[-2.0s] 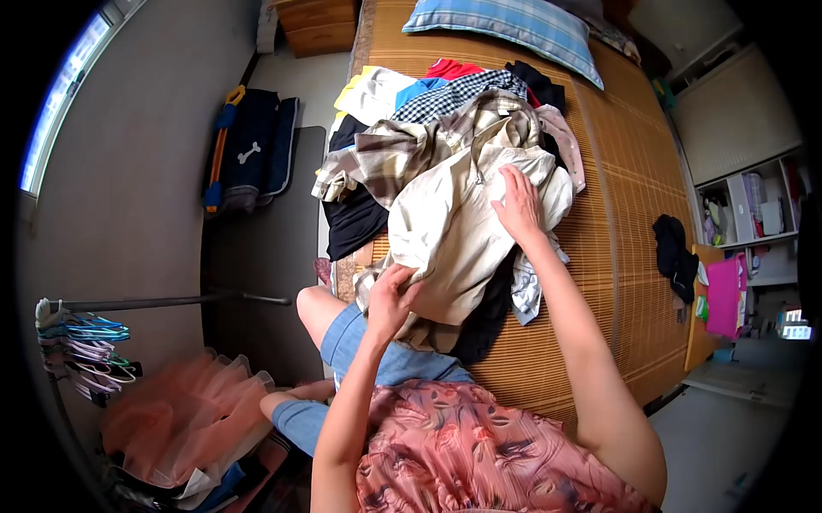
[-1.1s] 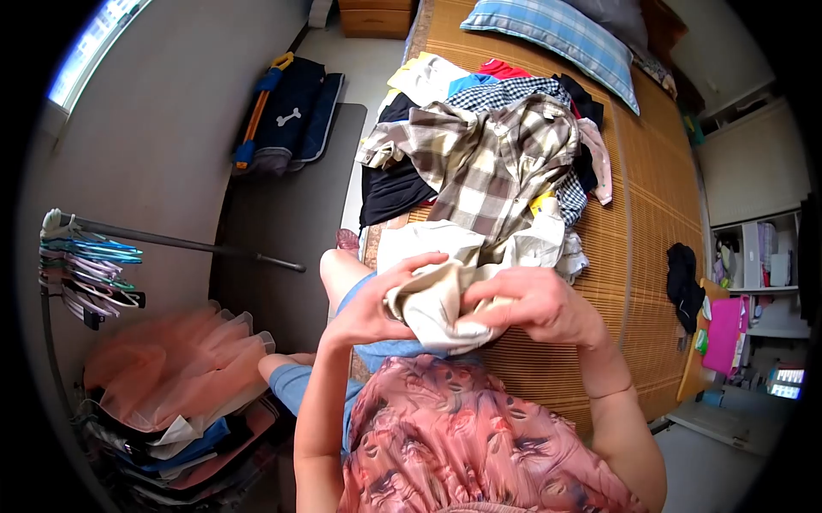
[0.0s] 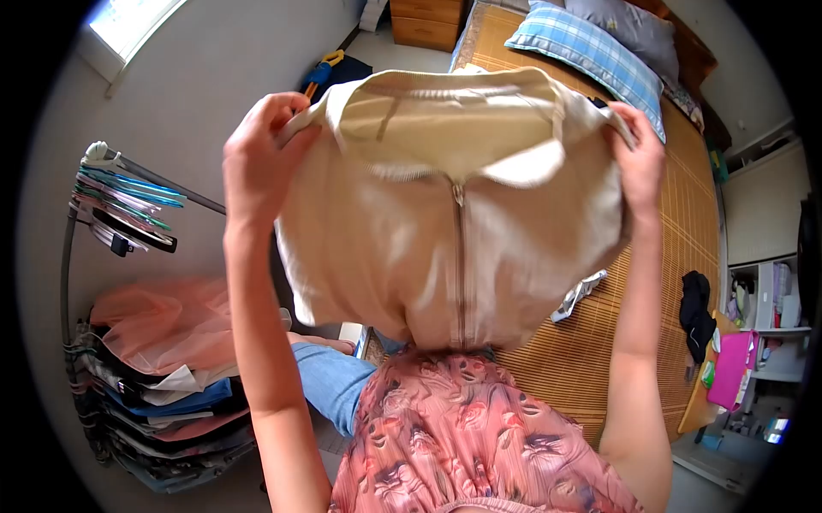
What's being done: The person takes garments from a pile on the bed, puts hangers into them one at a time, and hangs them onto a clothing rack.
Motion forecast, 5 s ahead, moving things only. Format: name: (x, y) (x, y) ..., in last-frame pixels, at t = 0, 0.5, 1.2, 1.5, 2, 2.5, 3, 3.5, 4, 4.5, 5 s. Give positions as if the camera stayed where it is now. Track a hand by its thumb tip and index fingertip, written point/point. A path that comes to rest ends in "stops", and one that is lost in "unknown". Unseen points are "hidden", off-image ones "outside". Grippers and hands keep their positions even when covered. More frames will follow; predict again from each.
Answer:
cream zip-up jacket: (456, 231) (455, 238) (452, 237) (455, 293) (468, 296) (463, 293) (467, 292) (458, 262) (447, 274) stops
silver hanger with black tips: hidden hidden hidden hidden hidden hidden hidden (111, 238) (111, 238) (101, 238) (100, 262)
left hand: (310, 131)/(298, 107) (421, 318)/(416, 294) (366, 298)/(380, 281) (373, 373)/(377, 364) (416, 271)/(412, 255) (416, 269)/(412, 256) (415, 270)/(413, 256) (427, 299)/(430, 286) (228, 269)/(229, 260) (115, 251)/(116, 245) (119, 279)/(118, 270)
right hand: (608, 128)/(611, 109) (490, 335)/(482, 301) (506, 289)/(496, 286) (530, 352)/(511, 342) (428, 267)/(422, 254) (429, 273)/(429, 258) (428, 267)/(432, 261) (431, 285)/(434, 279) (257, 281)/(241, 267) (144, 272)/(110, 250) (138, 304)/(114, 277)

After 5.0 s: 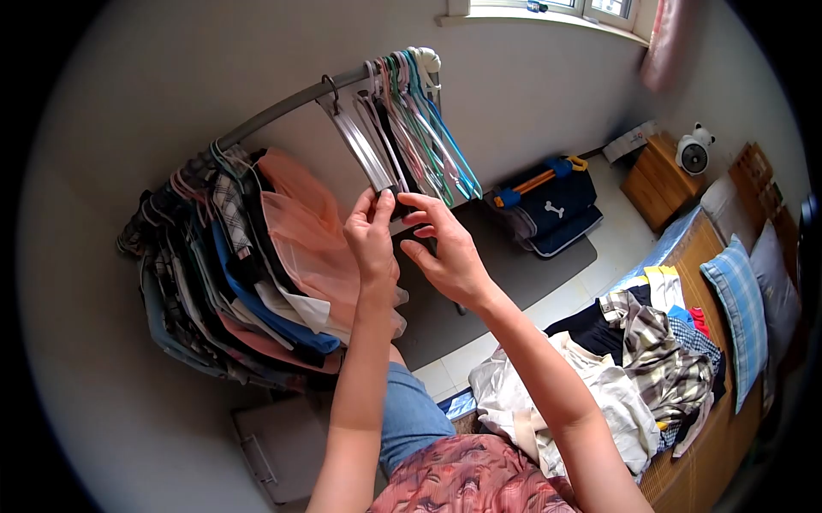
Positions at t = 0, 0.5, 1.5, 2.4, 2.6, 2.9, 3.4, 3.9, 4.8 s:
silver hanger with black tips: (360, 147) (452, 311) (634, 377) (634, 422) (628, 429) (622, 441) (612, 450) (610, 433) (622, 432)
left hand: (384, 193)/(387, 184) (500, 403)/(488, 386) (551, 348)/(545, 345) (566, 416)/(557, 396) (550, 395)/(543, 380) (546, 382)/(553, 378) (557, 390)/(560, 380) (597, 433)/(608, 422) (525, 376)/(523, 372)
right hand: (406, 247)/(406, 196) (477, 374)/(487, 337) (623, 384)/(628, 383) (618, 436)/(630, 428) (612, 444)/(628, 426) (617, 452)/(624, 438) (609, 458)/(611, 449) (600, 430)/(602, 422) (606, 425)/(606, 425)

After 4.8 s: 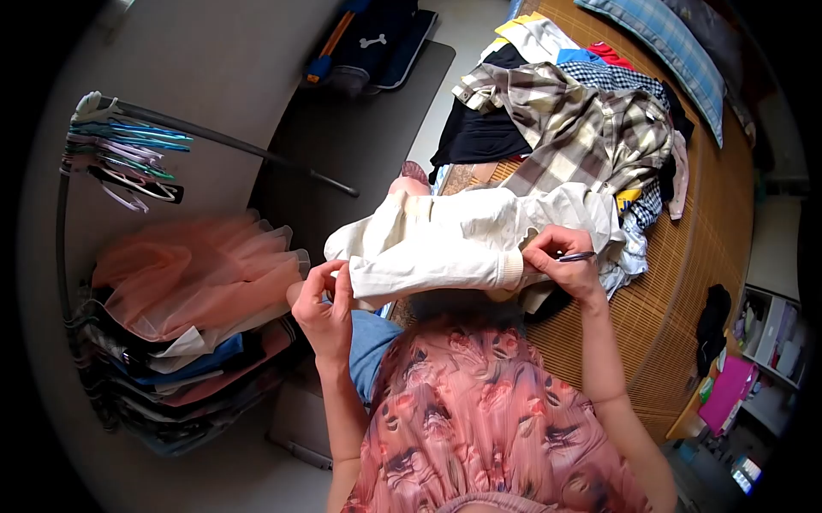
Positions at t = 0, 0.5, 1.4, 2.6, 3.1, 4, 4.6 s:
cream zip-up jacket: (460, 241) (473, 235) (459, 249) (292, 372) (298, 354) (263, 298) (251, 271)
silver hanger with black tips: (555, 256) (534, 274) (331, 236) (231, 343) (236, 329) (254, 287) (232, 277)
left hand: (348, 270)/(345, 267) (432, 282)/(428, 260) (326, 284)/(303, 255) (250, 378)/(222, 361) (258, 371)/(225, 347) (258, 319)/(238, 298) (248, 299)/(226, 279)
right hand: (525, 255)/(528, 254) (506, 272)/(513, 271) (505, 248)/(501, 230) (282, 322)/(279, 288) (297, 260)/(288, 218) (278, 195)/(287, 195) (269, 240)/(242, 228)

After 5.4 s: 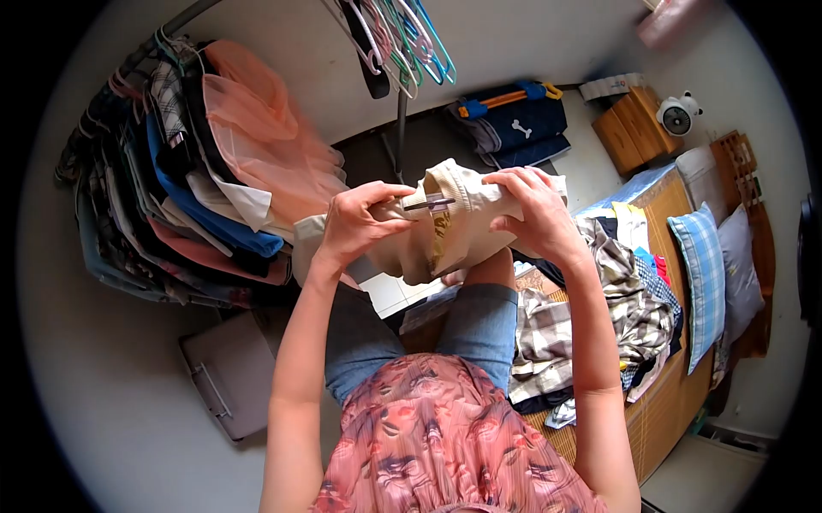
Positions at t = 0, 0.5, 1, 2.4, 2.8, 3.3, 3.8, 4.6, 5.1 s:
cream zip-up jacket: (443, 233) (448, 196) (462, 210) (468, 212) (457, 210) (432, 201) (401, 175) (296, 57) (239, 128)
silver hanger with black tips: (426, 205) (531, 179) (501, 191) (473, 174) (468, 158) (451, 161) (396, 120) outside (167, 46)
left hand: (408, 222)/(410, 191) (338, 181)/(340, 169) (389, 189)/(389, 164) (435, 179)/(435, 156) (458, 178)/(453, 147) (409, 159)/(410, 145) (334, 127)/(296, 98) (295, 107)/(274, 90) (195, 133)/(174, 118)
right hand: (494, 214)/(492, 181) (571, 212)/(573, 184) (541, 214)/(535, 186) (525, 182)/(524, 143) (498, 138)/(492, 144) (501, 191)/(500, 138) (467, 203)/(462, 176) (294, 38)/(303, 20) (195, 99)/(202, 60)

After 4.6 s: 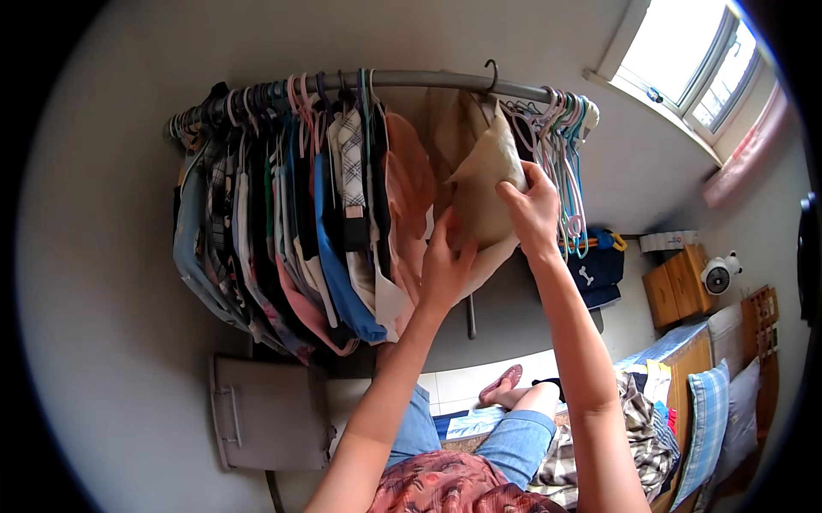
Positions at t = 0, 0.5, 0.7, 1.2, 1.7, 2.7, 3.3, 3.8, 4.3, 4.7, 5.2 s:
cream zip-up jacket: (478, 186) (405, 227) (397, 227) (387, 206) (398, 218) stops
silver hanger with black tips: (485, 109) (380, 104) (386, 104) hidden hidden hidden hidden hidden hidden hidden hidden
brown and cream plaid shirt: (623, 442) (623, 442) (623, 442) (623, 442) (623, 442) (626, 467) (626, 467) (632, 471) (642, 469) (604, 455) (609, 459)
left hand: (473, 240)/(454, 210) (394, 226)/(376, 197) (395, 228)/(380, 199) (429, 275)/(428, 259) (534, 399)/(538, 394) (575, 467)/(578, 464) (572, 474)/(576, 472) (555, 465)/(567, 440) (582, 436)/(582, 427) (502, 437)/(509, 414) (571, 438)/(582, 413)
right hand: (503, 185)/(509, 166) (392, 184)/(408, 145) (385, 191)/(405, 160) (419, 330)/(420, 306) (524, 413)/(525, 407) (591, 479)/(601, 480) (584, 475)/(588, 472) (585, 488)/(595, 489) (562, 493)/(561, 485) (567, 479)/(580, 473) (598, 470)/(605, 461)

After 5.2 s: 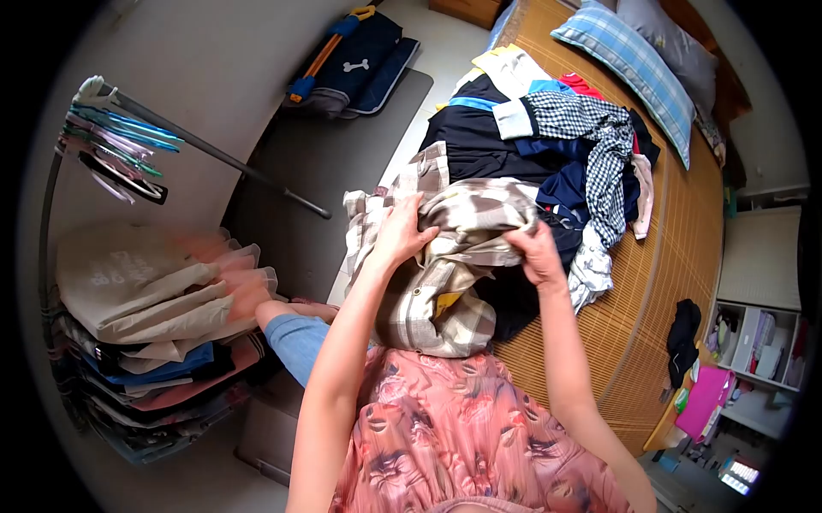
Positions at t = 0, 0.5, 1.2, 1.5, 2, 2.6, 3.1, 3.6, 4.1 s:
brown and cream plaid shirt: (443, 250) (460, 139) (462, 5) (449, 205) (438, 266) (432, 259) stops
left hand: (435, 230)/(417, 193) (344, 128)/(326, 121) (254, 47)/(250, 17) (280, 307)/(292, 269) (344, 259)/(335, 246) (332, 239)/(317, 223) (353, 310)/(352, 302) (392, 308)/(384, 291) (368, 328)/(369, 310)
right hand: (506, 234)/(504, 215) (606, 128)/(590, 119) (663, 34)/(669, 16) (649, 245)/(640, 229) (493, 256)/(493, 244) (495, 216)/(489, 204) (495, 268)/(484, 249) (486, 254)/(470, 241) (484, 283)/(476, 278)

